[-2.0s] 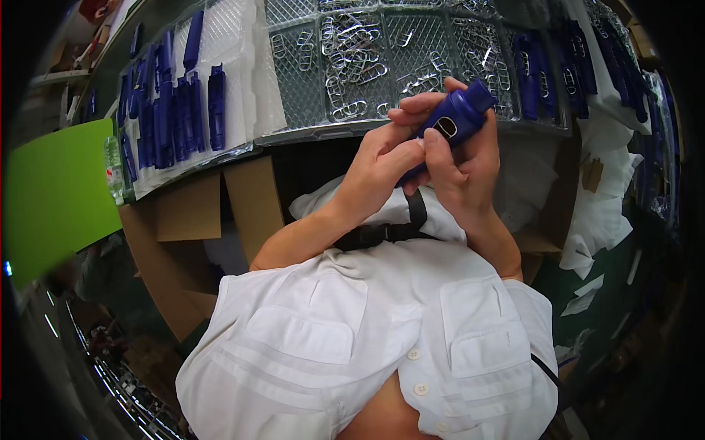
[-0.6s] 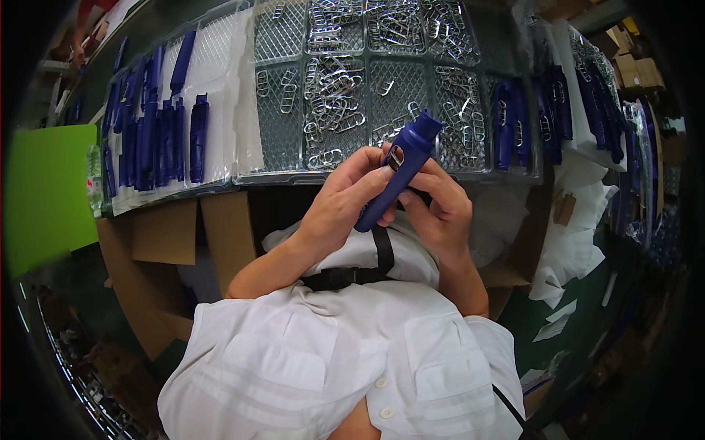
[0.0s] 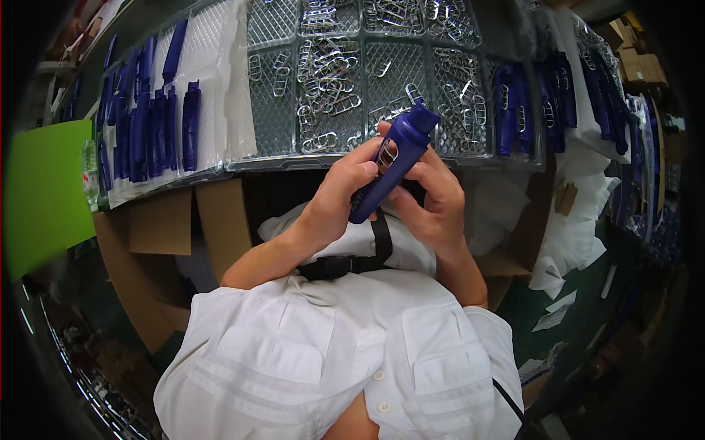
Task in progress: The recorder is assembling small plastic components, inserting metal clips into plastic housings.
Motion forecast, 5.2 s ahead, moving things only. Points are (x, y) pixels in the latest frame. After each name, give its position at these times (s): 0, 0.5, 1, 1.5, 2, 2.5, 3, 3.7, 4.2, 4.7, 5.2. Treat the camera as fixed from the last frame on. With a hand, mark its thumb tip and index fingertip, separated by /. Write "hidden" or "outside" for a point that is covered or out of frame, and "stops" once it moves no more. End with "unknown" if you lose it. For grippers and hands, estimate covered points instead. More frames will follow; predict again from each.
blue plastic housing: (393, 162) (400, 160) (398, 158) (400, 181) (397, 171) (405, 172) (402, 166) (394, 180) (399, 173) (442, 186) (363, 169)
oval metal clip: (387, 154) (390, 149) (393, 144) (402, 161) (388, 160) (409, 183) (406, 176) hidden hidden hidden (536, 154)
left hand: (371, 158)/(399, 146) (375, 154)/(407, 142) (380, 159)/(400, 145) (388, 169)/(413, 163) (364, 153)/(404, 171) (407, 180)/(396, 179) (406, 170)/(409, 175) (410, 166)/(422, 156) (409, 154)/(415, 149) (428, 194)/(454, 154) (357, 152)/(384, 134)
right hand: (389, 188)/(389, 168) (383, 182)/(394, 157) (402, 176)/(401, 145) (393, 201)/(396, 158) (459, 172)/(446, 170) (445, 172)/(437, 141) (434, 161)/(433, 136) (433, 148)/(427, 134) (444, 144)/(429, 132) (471, 153)/(438, 134) (547, 127)/(529, 117)

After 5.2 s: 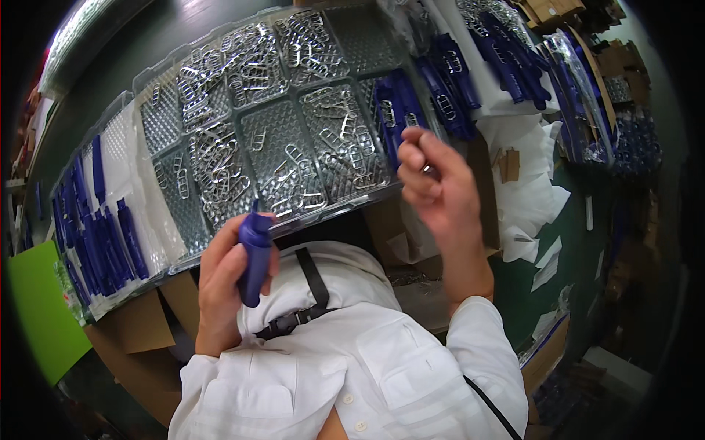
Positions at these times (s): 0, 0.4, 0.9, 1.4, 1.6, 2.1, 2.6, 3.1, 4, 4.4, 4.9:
blue plastic housing: (254, 257) (234, 256) (241, 235) (260, 221) (267, 220) (269, 227) (282, 225) (274, 236) (275, 237) (280, 233) (280, 231)
oval metal clip: hidden hidden hidden (307, 100) (325, 164) (327, 196) (269, 237) (268, 245) (271, 249) (275, 246) (273, 238)
left hand: (241, 249)/(266, 215) (211, 240)/(236, 213) (216, 228)/(244, 215) (242, 222)/(260, 192) (244, 219)/(270, 192) (277, 244)/(277, 200) (295, 260)/(282, 220) (292, 267)/(280, 232) (287, 267)/(272, 229) (283, 267)/(273, 233) (285, 267)/(281, 234)
right hand: (431, 136)/(407, 134) (506, 3)/(507, 2) (343, 91)/(340, 86) (338, 109)/(321, 95) (329, 141)/(317, 130) (336, 179)/(333, 160) (282, 221)/(277, 214) (282, 226)/(281, 224) (286, 233)/(282, 227) (288, 233)/(285, 226) (287, 222)/(285, 217)

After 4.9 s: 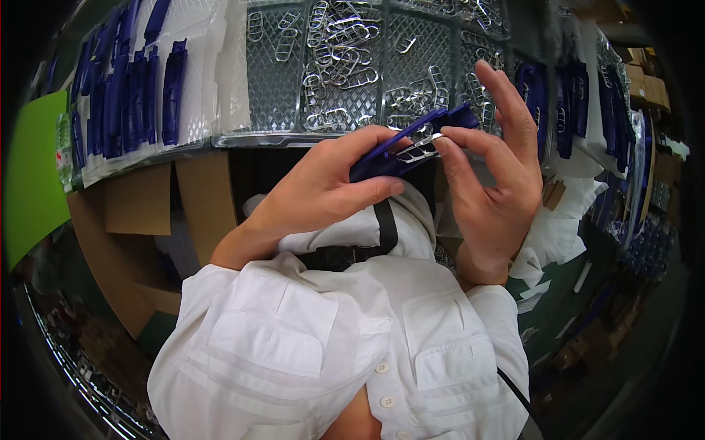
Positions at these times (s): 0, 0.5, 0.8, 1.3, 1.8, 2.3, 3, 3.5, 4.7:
blue plastic housing: (410, 145) (409, 147) (399, 143) (415, 146) (410, 143) (403, 175) (394, 151) (402, 155) (403, 147)
oval metal clip: (419, 150) (410, 150) (396, 147) (409, 160) (409, 169) (408, 178) (406, 150) (419, 144) (415, 146)
left hand: (400, 188)/(404, 149) (401, 192)/(404, 157) (392, 186)/(393, 151) (399, 170)/(406, 157) (400, 148)/(400, 161) (382, 202)/(386, 141) (379, 188)/(369, 132) (387, 201)/(380, 141) (371, 197)/(363, 141)
right hand: (446, 140)/(452, 133) (442, 139)/(446, 137) (427, 137)/(437, 138) (415, 146)/(428, 122) (420, 137)/(425, 121) (455, 190)/(443, 109) (460, 136)/(439, 76) (467, 120)/(440, 74) (479, 118)/(442, 55)

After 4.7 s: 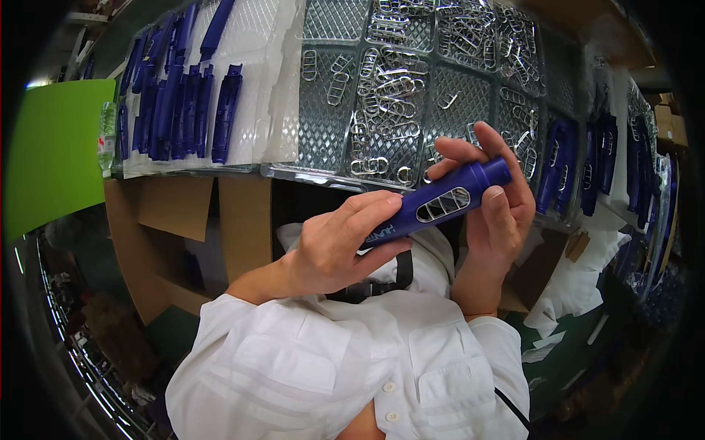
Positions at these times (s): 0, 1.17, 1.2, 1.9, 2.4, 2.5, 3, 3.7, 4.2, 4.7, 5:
blue plastic housing: (432, 205) (428, 184) (428, 184) (427, 179) (427, 178) (427, 178) (428, 178) (434, 190) (431, 192) (430, 230) (423, 239)
oval metal clip: (443, 205) (434, 182) (434, 183) (434, 173) (435, 171) (434, 170) (434, 170) (440, 187) (442, 199) (444, 213) (441, 220)
left hand: (399, 243)/(397, 196) (406, 258)/(396, 204) (406, 258)/(396, 203) (410, 258)/(398, 197) (414, 260)/(401, 193) (415, 260)/(400, 193) (415, 262)/(400, 192) (407, 265)/(402, 203) (381, 264)/(396, 202) (364, 270)/(411, 237) (358, 276)/(411, 242)
right hand: (499, 189)/(477, 119) (483, 127)/(434, 79) (483, 126)/(434, 79) (477, 117)/(430, 79) (477, 115)/(430, 79) (477, 115)/(430, 79) (475, 116)/(432, 83) (486, 144)/(450, 96) (504, 181)/(463, 111) (479, 222)/(472, 155) (474, 231)/(466, 165)

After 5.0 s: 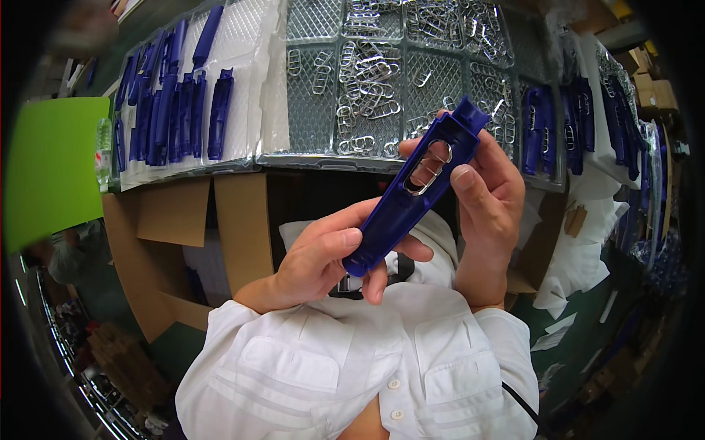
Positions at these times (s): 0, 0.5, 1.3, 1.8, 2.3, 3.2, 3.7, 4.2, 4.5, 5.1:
blue plastic housing: (414, 189) (409, 194) (410, 171) (439, 189) (455, 168) (599, 167) (632, 115) hidden hidden hidden
oval metal clip: (428, 168) (424, 163) (413, 168) (448, 182) (463, 170) (604, 168) hidden hidden hidden hidden
left hand: (356, 226)/(405, 205) (349, 233)/(405, 196) (392, 189)/(401, 174) (413, 236)/(432, 161) (434, 200)/(443, 132) (541, 167)/(547, 130) (182, 188)/(183, 162) (218, 300)/(204, 301) (220, 336)/(209, 340) (206, 291)/(201, 288)
right hand: (460, 170)/(444, 118) (460, 154)/(435, 113) (419, 184)/(440, 123) (484, 187)/(467, 129) (500, 169)/(491, 116) (599, 176)/(599, 157) (640, 118)/(649, 116) (385, 67)/(372, 57) (404, 58)/(397, 50) (420, 81)/(421, 67)

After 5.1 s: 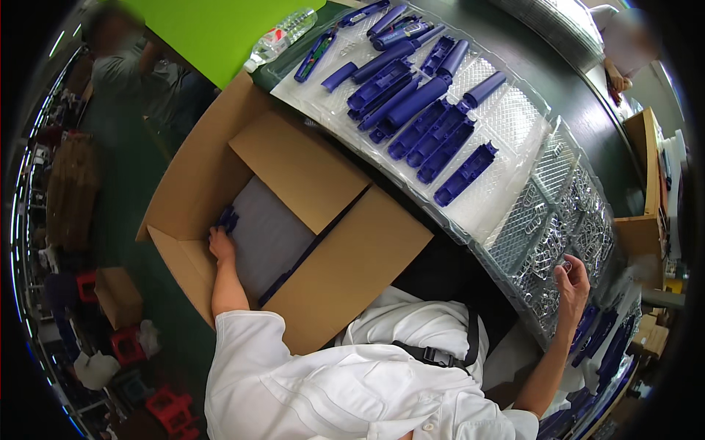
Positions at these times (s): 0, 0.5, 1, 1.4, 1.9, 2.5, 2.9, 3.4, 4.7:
blue plastic housing: (227, 221) (239, 230) (332, 232) (518, 286) (544, 295) (559, 299) (553, 299) (553, 306) (594, 251)
oval metal clip: (563, 265) (557, 267) (543, 264) (545, 269) (552, 316) (557, 299) (549, 301) (543, 305) (598, 250)
left hand: (225, 232)/(224, 225) (231, 234)/(228, 226) (302, 209)/(321, 187) (510, 264)/(526, 273) (530, 292)/(537, 279) (533, 305)/(552, 286) (530, 309)/(544, 295) (543, 304)/(536, 312) (575, 258)/(585, 230)
right hand: (561, 267)/(567, 258) (569, 265)/(566, 256) (549, 270)/(553, 264) (548, 282)/(551, 271) (562, 308)/(569, 299) (567, 301)/(573, 298) (560, 300)/(570, 298) (550, 301)/(558, 289) (568, 307)/(583, 291)

